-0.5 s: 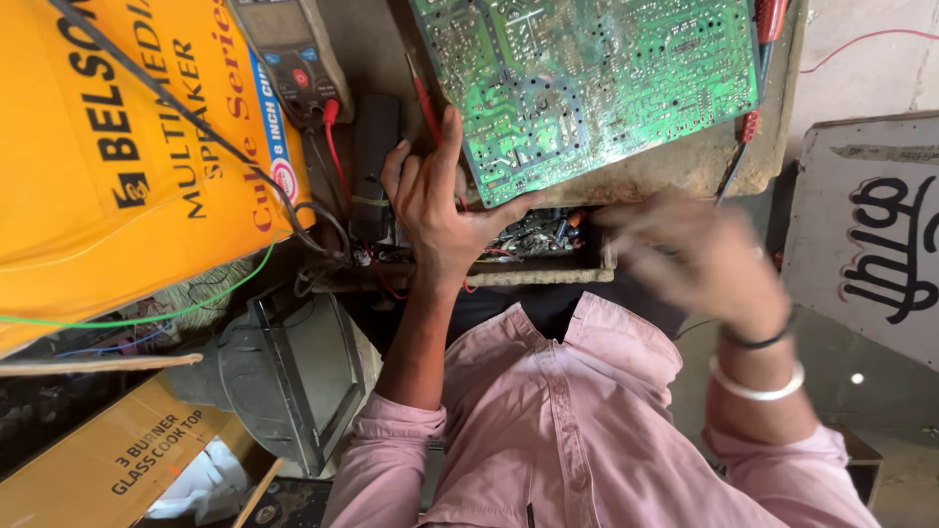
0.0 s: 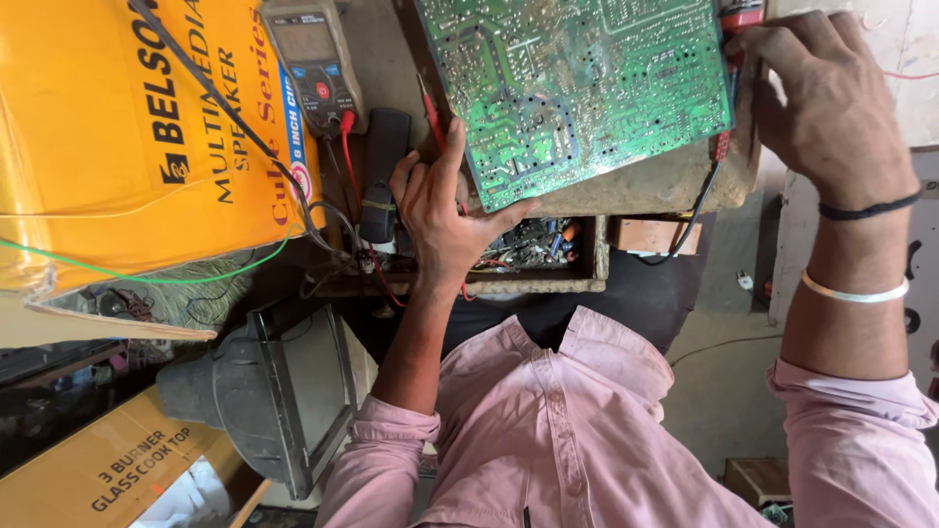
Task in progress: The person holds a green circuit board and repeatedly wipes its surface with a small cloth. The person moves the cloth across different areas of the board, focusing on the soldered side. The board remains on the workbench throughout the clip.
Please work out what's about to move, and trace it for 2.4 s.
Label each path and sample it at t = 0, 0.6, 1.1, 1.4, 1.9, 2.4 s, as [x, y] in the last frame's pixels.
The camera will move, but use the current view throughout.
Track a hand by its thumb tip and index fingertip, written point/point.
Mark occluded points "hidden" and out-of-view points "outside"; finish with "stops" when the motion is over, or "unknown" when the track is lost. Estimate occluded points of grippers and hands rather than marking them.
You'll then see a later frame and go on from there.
red and black soldering iron: [739, 23] [741, 33] [753, 18] [754, 6] [775, 23] [808, 117]
left hand: [534, 200]/[457, 124] [533, 199]/[453, 124] [531, 198]/[447, 118] stops
right hand: [756, 77]/[753, 64] [703, 139]/[763, 44] [679, 156]/[747, 45] [672, 158]/[753, 40] [763, 150]/[787, 84] [829, 180]/[826, 116]

